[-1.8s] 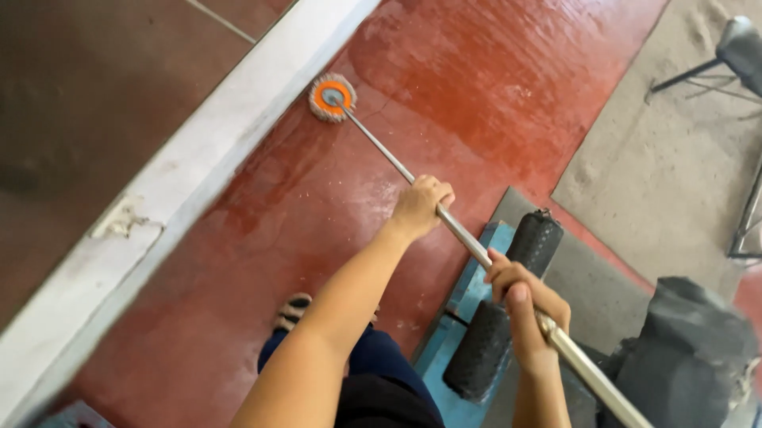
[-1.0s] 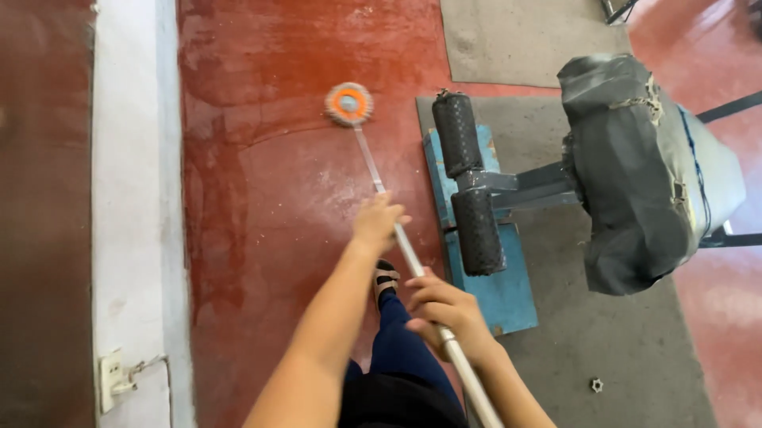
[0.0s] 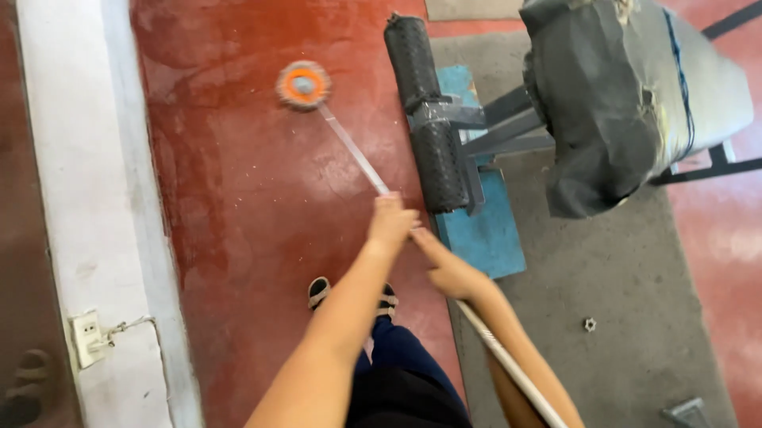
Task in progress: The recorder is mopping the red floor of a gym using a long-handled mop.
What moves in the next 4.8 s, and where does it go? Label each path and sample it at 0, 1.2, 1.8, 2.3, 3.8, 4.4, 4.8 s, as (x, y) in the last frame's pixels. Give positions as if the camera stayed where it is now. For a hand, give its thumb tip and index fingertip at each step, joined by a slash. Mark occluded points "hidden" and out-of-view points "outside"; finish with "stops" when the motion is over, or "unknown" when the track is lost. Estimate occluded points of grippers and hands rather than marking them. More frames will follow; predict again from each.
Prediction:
long-handled mop with round orange head: (381, 188) (419, 274) (361, 271) (404, 290) (432, 309) (300, 312) (261, 286)
left hand: (418, 222)/(411, 214) (443, 310)/(437, 305) (395, 298)/(390, 294) (439, 311)/(436, 312) (454, 345)/(455, 333) (336, 327)/(334, 321) (320, 267)/(307, 270)
right hand: (434, 273)/(410, 230) (468, 401)/(452, 339) (405, 371)/(388, 314) (475, 403)/(441, 338) outside/(466, 375) (387, 393)/(340, 363) (476, 379)/(430, 420)

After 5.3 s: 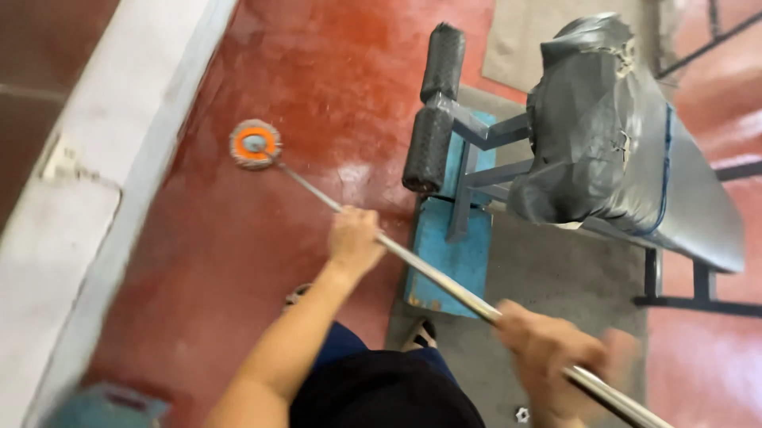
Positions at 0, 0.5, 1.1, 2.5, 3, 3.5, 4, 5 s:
long-handled mop with round orange head: (335, 206) (410, 276) (361, 302) (298, 208) (220, 342) (310, 217) (249, 371) (567, 344)
left hand: (382, 237)/(375, 231) (462, 286)/(451, 289) (390, 280)/(381, 286) (366, 195)/(368, 210) (309, 293)/(298, 318) (376, 212)/(365, 225) (320, 315)/(309, 336) (548, 313)/(542, 322)

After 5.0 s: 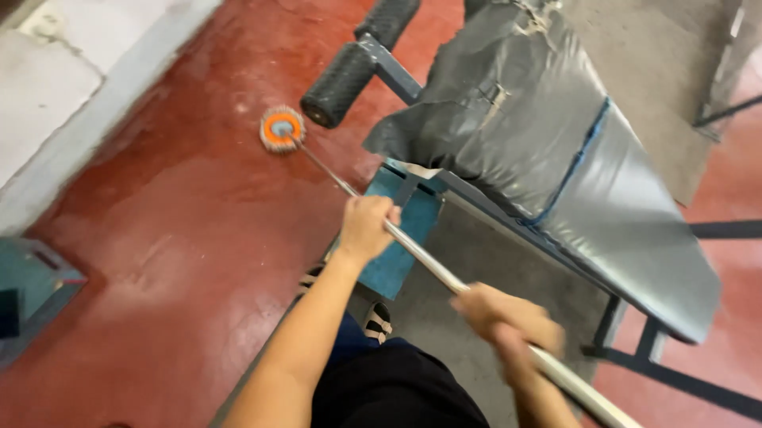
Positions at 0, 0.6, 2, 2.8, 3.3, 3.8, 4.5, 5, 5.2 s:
long-handled mop with round orange head: (352, 194) (392, 212) (372, 227) (145, 277) (331, 223) (282, 234) (270, 222) (279, 251) (256, 279)
left hand: (397, 217)/(389, 223) (437, 231)/(430, 234) (394, 253)/(390, 250) (226, 269)/(225, 277) (388, 238)/(384, 242) (344, 246)/(331, 263) (337, 235)/(338, 243) (348, 262)/(342, 265) (328, 283)/(320, 292)
right hand: (504, 332)/(498, 356) (595, 348)/(609, 373) (596, 391)/(601, 402) (240, 341)/(253, 351) (555, 335)/(533, 337) (330, 301)/(339, 326) (358, 292)/(372, 325) (419, 290)/(434, 321) (376, 283)/(391, 313)

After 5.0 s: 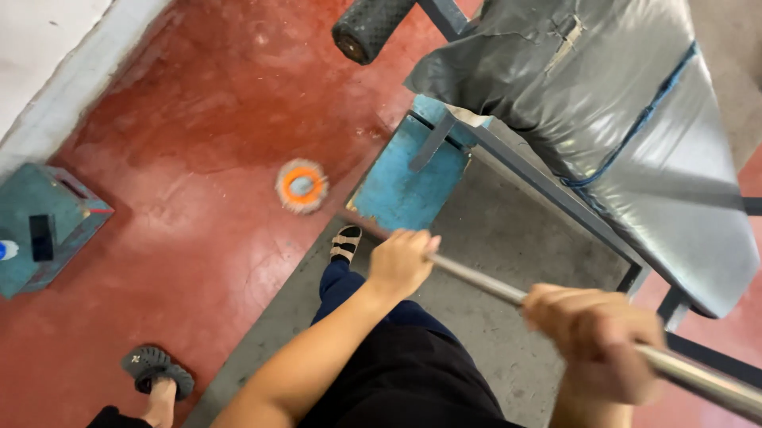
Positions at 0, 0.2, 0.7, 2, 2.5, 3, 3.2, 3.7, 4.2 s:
long-handled mop with round orange head: (377, 232) (349, 258) (423, 210) (268, 236) (380, 198) (475, 171) (466, 201) (556, 310) (731, 410)
left hand: (432, 247)/(424, 249) (403, 264)/(393, 273) (477, 226)/(465, 236) (335, 245)/(335, 247) (431, 239)/(434, 233) (474, 220)/(467, 219) (474, 249)/(458, 248) (593, 363)/(575, 354) outside
right hand: (597, 332)/(606, 370) (540, 313)/(548, 348) (715, 350)/(686, 387) (374, 339)/(395, 347) (513, 344)/(490, 338) (511, 317)/(497, 326) (559, 370)/(547, 385) (726, 427)/(710, 413) outside

